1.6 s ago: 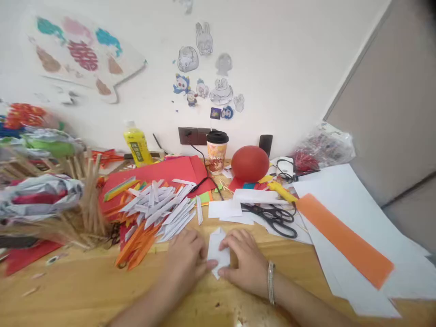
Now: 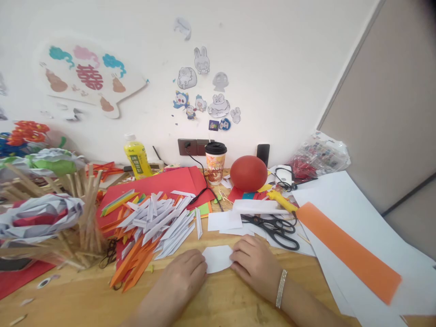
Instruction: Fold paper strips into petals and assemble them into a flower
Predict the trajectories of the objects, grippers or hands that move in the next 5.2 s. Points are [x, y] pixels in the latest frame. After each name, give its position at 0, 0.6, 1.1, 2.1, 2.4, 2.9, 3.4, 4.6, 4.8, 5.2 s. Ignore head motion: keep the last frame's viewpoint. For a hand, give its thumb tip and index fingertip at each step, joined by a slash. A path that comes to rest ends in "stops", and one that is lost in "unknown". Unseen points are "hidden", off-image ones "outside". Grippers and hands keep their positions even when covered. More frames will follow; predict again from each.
white paper piece: [218, 259] [218, 255] [218, 254] [207, 269] [211, 279] [218, 257] stops
left hand: [207, 268]/[206, 275] [205, 259]/[206, 269] [209, 259]/[219, 257] [201, 270]/[199, 249] [206, 282]/[210, 247] [204, 265]/[211, 259] [205, 265]/[207, 271] [205, 259]/[218, 260] [203, 262]/[213, 263] [202, 270]/[214, 265]
right hand: [230, 258]/[233, 264] [234, 261]/[235, 262] [233, 256]/[235, 259] [218, 314]/[209, 291] [228, 274]/[215, 260] [230, 265]/[228, 264] [232, 259]/[232, 265] [231, 256]/[237, 257] [231, 255]/[238, 256] [230, 256]/[225, 258]

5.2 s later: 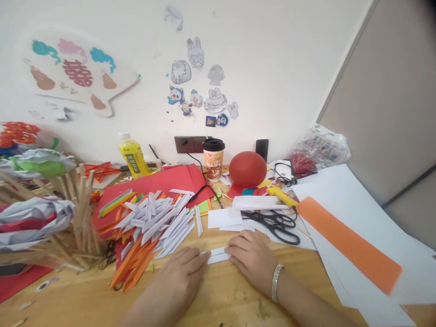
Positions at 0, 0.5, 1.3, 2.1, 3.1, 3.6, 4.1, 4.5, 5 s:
white paper piece: [224, 218] [224, 218] [224, 218] [224, 218] [224, 218] [224, 218] [224, 222] [221, 243] [218, 261]
left hand: [203, 268]/[215, 263] [211, 262]/[209, 270] [204, 249]/[203, 254] [198, 275]/[212, 263] [204, 262]/[203, 273] [191, 262]/[199, 266] [162, 227]/[154, 211] [203, 266]/[212, 254] [203, 273]/[211, 270]
right hand: [230, 253]/[225, 255] [226, 254]/[228, 259] [231, 246]/[236, 248] [237, 244]/[235, 245] [229, 253]/[230, 264] [238, 245]/[226, 247] [240, 242]/[232, 228] [232, 251]/[227, 243] [223, 284]/[228, 268]

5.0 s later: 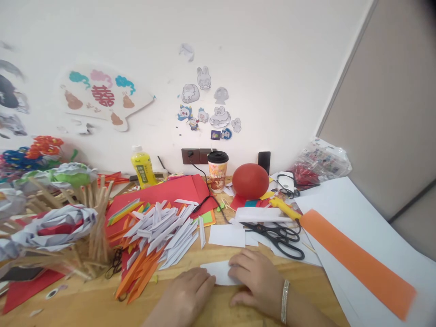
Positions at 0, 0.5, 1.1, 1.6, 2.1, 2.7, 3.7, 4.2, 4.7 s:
white paper piece: [222, 273] [221, 269] [220, 269] [220, 270] [222, 268] [223, 269] [214, 257] [214, 267] [221, 277]
left hand: [207, 285]/[215, 283] [232, 310]/[242, 298] outside/[240, 287] outside/[240, 289] [225, 319]/[236, 284] [224, 321]/[236, 282] [188, 292]/[207, 270] [198, 263]/[201, 257] [207, 284]/[219, 287]
right hand: [227, 299]/[231, 282] [232, 268]/[231, 273] [233, 264]/[231, 269] [234, 262]/[232, 267] [234, 260]/[233, 268] [234, 267]/[235, 265] [242, 267]/[234, 255] [233, 287]/[226, 279] [241, 272]/[223, 277]

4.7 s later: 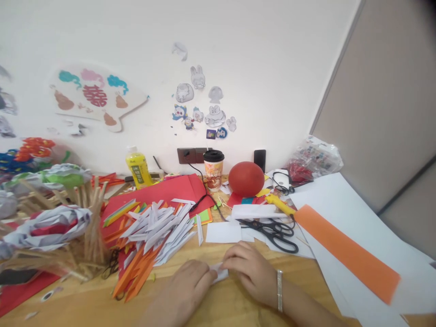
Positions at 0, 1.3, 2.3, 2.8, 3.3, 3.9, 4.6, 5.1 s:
white paper piece: [218, 272] [215, 275] [215, 276] [214, 274] [217, 274] [217, 274] [218, 260] [217, 278]
left hand: [205, 280]/[216, 283] [209, 298]/[215, 313] [210, 291]/[213, 299] [216, 289]/[213, 297] [213, 290]/[212, 296] [214, 290]/[212, 294] [207, 307]/[223, 286] [205, 286]/[216, 287]
right hand: [237, 267]/[219, 272] [224, 298]/[225, 303] [221, 293]/[225, 289] [221, 294]/[226, 288] [223, 317]/[225, 285] [223, 304]/[224, 275] [244, 257]/[236, 248] [239, 286]/[225, 290]

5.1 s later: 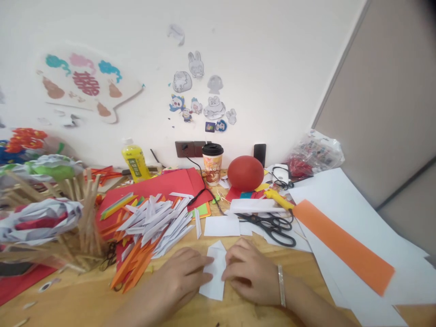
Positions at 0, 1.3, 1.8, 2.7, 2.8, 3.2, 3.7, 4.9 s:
left hand: [202, 279]/[214, 279] [214, 283]/[212, 288] [213, 280]/[214, 288] [217, 281]/[215, 289] [218, 281]/[214, 288] [216, 282]/[213, 286] [215, 282]/[213, 286] [207, 278]/[209, 262]
right hand: [236, 278]/[222, 282] [218, 288]/[221, 281] [219, 284]/[221, 283] [218, 295]/[222, 282] [217, 299]/[221, 283] [219, 295]/[221, 282] [221, 300]/[220, 279] [231, 301]/[223, 266]

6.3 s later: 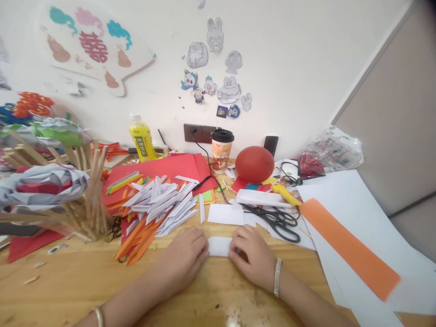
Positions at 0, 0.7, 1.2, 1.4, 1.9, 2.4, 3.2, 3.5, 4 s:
white paper piece: [219, 246] [220, 243] [220, 245] [220, 244] [214, 272] [219, 247] stops
left hand: [206, 248]/[206, 256] [215, 249]/[219, 253] [201, 252]/[209, 256] [202, 253]/[203, 256] [212, 270]/[217, 247] [207, 252]/[208, 254] [205, 248]/[203, 258] [204, 246]/[203, 254] [218, 252]/[211, 253]
right hand: [232, 252]/[234, 257] [226, 250]/[234, 255] [236, 251]/[236, 246] [235, 253]/[229, 244] [233, 252]/[216, 251] [230, 248]/[232, 248] [231, 248]/[233, 252] [233, 248]/[236, 252] [227, 249]/[236, 249]

